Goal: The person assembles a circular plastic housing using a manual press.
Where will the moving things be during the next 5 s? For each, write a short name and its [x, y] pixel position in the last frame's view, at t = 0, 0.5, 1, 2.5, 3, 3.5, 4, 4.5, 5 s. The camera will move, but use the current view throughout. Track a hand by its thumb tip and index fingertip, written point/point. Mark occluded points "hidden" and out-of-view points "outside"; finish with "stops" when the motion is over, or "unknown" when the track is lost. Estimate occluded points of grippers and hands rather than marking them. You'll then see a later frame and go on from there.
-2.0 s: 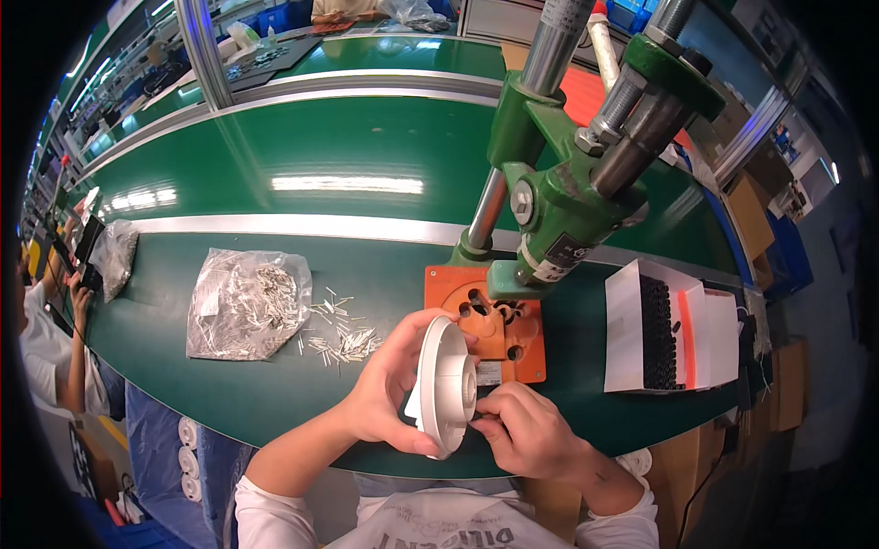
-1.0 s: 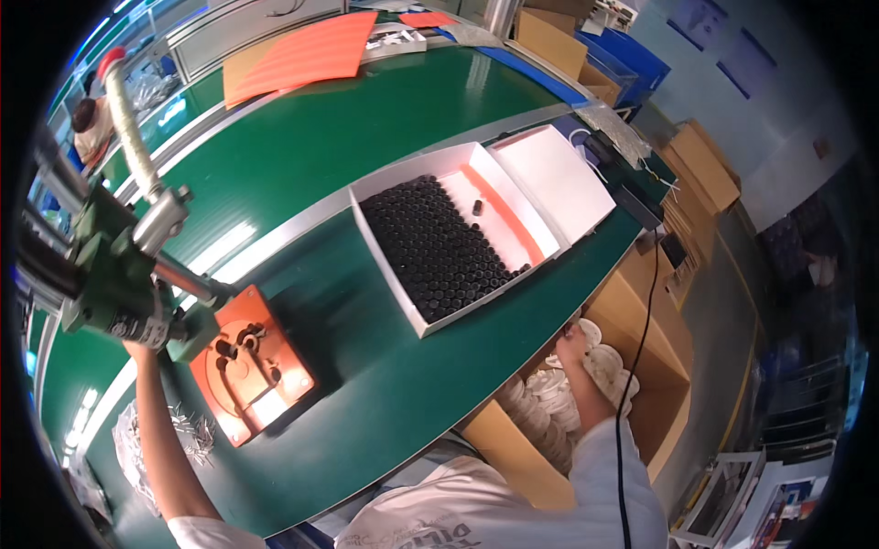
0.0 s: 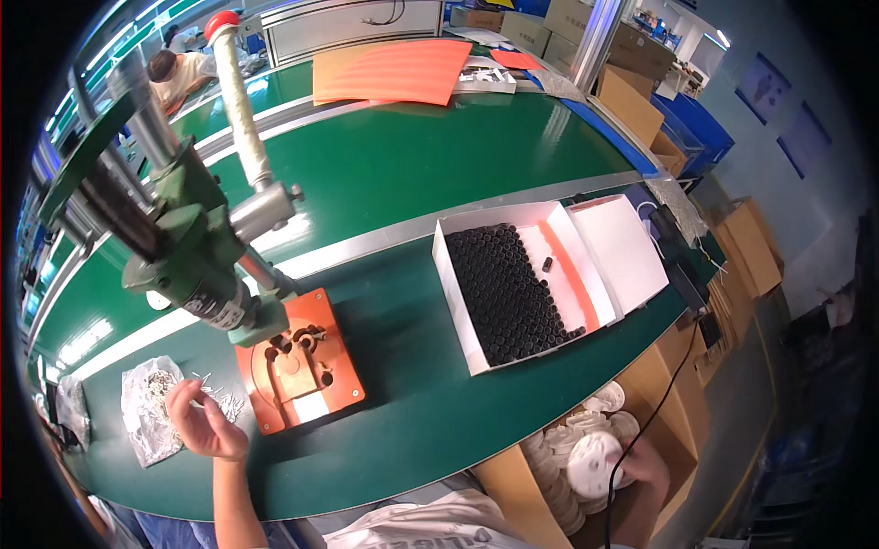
white circular plastic housing: [595, 464] [231, 448] [137, 381] [255, 406] [253, 402] [258, 418] [261, 424] [265, 433] [255, 437]
small metal pins: hidden hidden hidden [285, 383] [292, 384] [279, 400] [283, 398] hidden hidden
left hand: [202, 399]/[190, 381] [185, 530]/[198, 349] [105, 418]/[121, 334] [296, 450]/[227, 358] [290, 448]/[218, 358] [298, 463]/[215, 380] [300, 469]/[221, 386] [303, 482]/[223, 376] [292, 488]/[206, 369]
right hand: [602, 455]/[601, 451] [283, 449]/[271, 440] [227, 376]/[229, 371] [302, 399]/[279, 376] [304, 385]/[295, 371] [295, 403]/[276, 393] [299, 398]/[281, 392] [312, 410]/[274, 403] [295, 401]/[256, 388]

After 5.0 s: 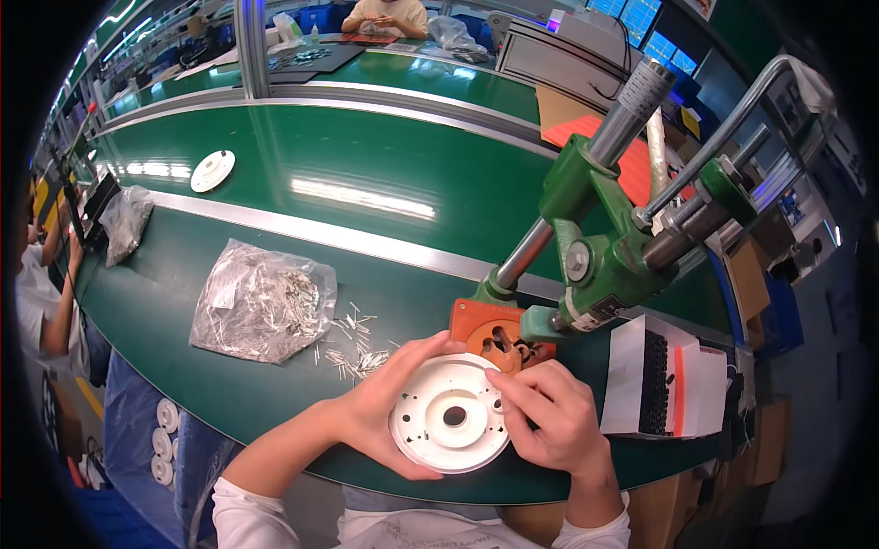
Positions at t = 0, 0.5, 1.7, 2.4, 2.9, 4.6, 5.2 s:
white circular plastic housing: [452, 413] [368, 361] [419, 331] [445, 376] [433, 363] [476, 400] [497, 368]
small metal pins: hidden hidden [453, 407] [456, 371] [439, 355] hidden hidden
left hand: [436, 470]/[446, 328] [341, 437]/[347, 242] [427, 394]/[370, 260] [453, 433]/[435, 315] [460, 418]/[415, 316] [461, 458]/[471, 338] [475, 415]/[515, 313]
right hand: [511, 396]/[495, 372] [466, 371]/[460, 353] [484, 422]/[478, 408] [473, 384]/[474, 371] [451, 365]/[451, 357] [517, 409]/[518, 372] [529, 386]/[538, 352]

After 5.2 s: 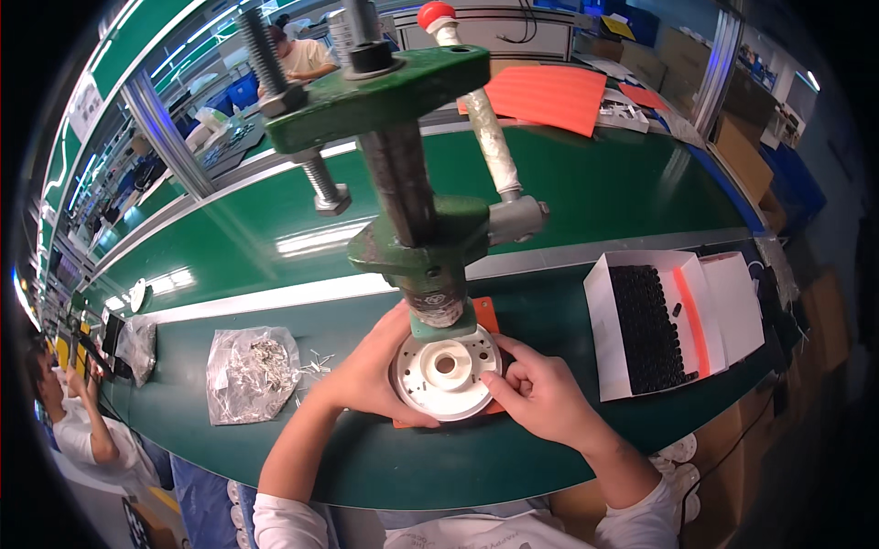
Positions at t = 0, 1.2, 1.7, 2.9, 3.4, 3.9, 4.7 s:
press lever with red knob: [481, 117] [481, 117] [619, 104] [547, 74] [472, 105] stops
small black cylindrical part: hidden hidden hidden hidden [687, 314] [670, 337] [641, 374]
left hand: [434, 423]/[443, 311] [450, 416]/[421, 308] [456, 411]/[412, 297] [452, 413]/[413, 300] [444, 413]/[413, 308] [446, 420]/[418, 309] [440, 429]/[392, 302]
right hand: [487, 379]/[494, 339] [539, 84]/[521, 74] [747, 74]/[582, 42] [526, 11]/[530, 41] [529, 101]/[498, 118] [677, 301]/[681, 300] [628, 378]/[640, 364]

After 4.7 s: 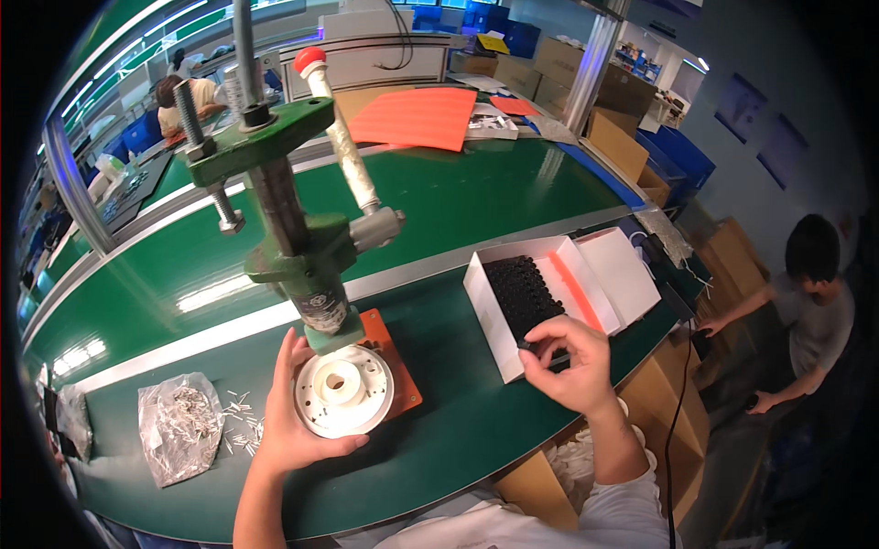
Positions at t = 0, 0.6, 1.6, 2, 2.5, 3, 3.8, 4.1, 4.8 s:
white circular plastic housing: [343, 391] [352, 429] [323, 450] [316, 448] [314, 451] [264, 427] hidden hidden [159, 311]
small black cylindrical part: [529, 346] [394, 414] [368, 441] [352, 450] [348, 454] hidden hidden hidden hidden
left hand: [362, 439]/[292, 330] [373, 483]/[291, 374] [335, 518]/[293, 377] [314, 510]/[297, 374] [315, 516]/[294, 379] [300, 492]/[210, 368] [195, 297]/[171, 279] [196, 300]/[184, 279] [194, 362]/[192, 342]
right hand: [522, 354]/[528, 339] [406, 423]/[399, 404] [387, 453]/[375, 433] [373, 465]/[356, 440] [374, 460]/[359, 443] [386, 452]/[374, 412] [583, 428]/[578, 427] [595, 426]/[599, 412] [629, 442]/[626, 441]

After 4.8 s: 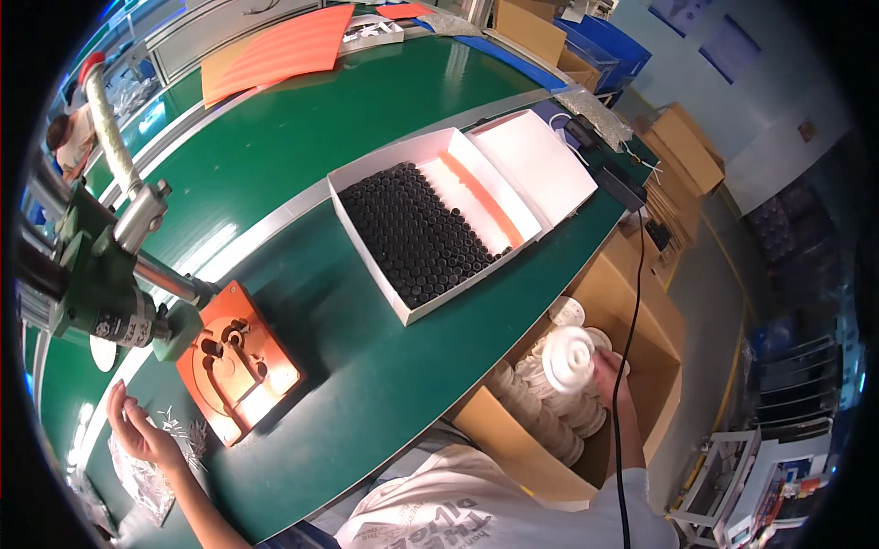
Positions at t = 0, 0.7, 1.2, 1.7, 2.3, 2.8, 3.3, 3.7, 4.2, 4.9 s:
white circular plastic housing: [569, 358] [164, 476] [113, 440] [129, 435] [163, 444] [174, 439] [186, 436] [189, 429] [195, 430] [130, 431]
small metal pins: hidden hidden hidden [194, 432] [155, 424] [166, 429] [175, 431] [174, 419] [177, 421] hidden
left hand: [125, 402]/[116, 384] outside/[125, 388] [111, 500]/[91, 394] [119, 489]/[116, 377] [128, 489]/[157, 376] [134, 477]/[168, 377] [136, 443]/[181, 384] [133, 436]/[187, 376] [140, 425]/[189, 379] [107, 461]/[114, 373]
right hand: [590, 353]/[587, 350] [193, 431]/[188, 433] [203, 419]/[202, 418] [208, 428]/[199, 427] [188, 423]/[148, 420] [186, 432]/[161, 418] [188, 425]/[171, 420] [184, 416]/[182, 413] [192, 425]/[183, 419] [216, 421]/[215, 423]

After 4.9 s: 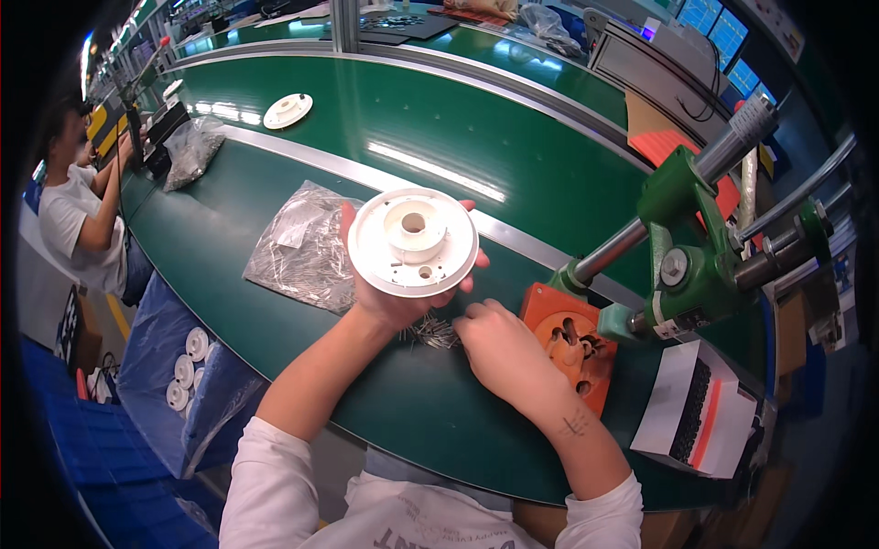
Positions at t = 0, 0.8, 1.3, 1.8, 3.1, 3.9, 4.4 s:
white circular plastic housing: [412, 242] [429, 253] [426, 251] [452, 291] [466, 322] [478, 320] [479, 322]
small metal pins: hidden hidden [456, 337] [519, 348] [505, 358] [505, 359] [500, 365]
left hand: [332, 201]/[472, 204] [350, 202]/[490, 216] [347, 204]/[488, 216] [366, 233]/[512, 257] [377, 271]/[513, 269] [409, 263]/[525, 274] [409, 273]/[525, 275]
right hand: [473, 339]/[466, 337] [471, 328]/[474, 332] [475, 348]/[470, 336] [525, 367]/[527, 350] stops

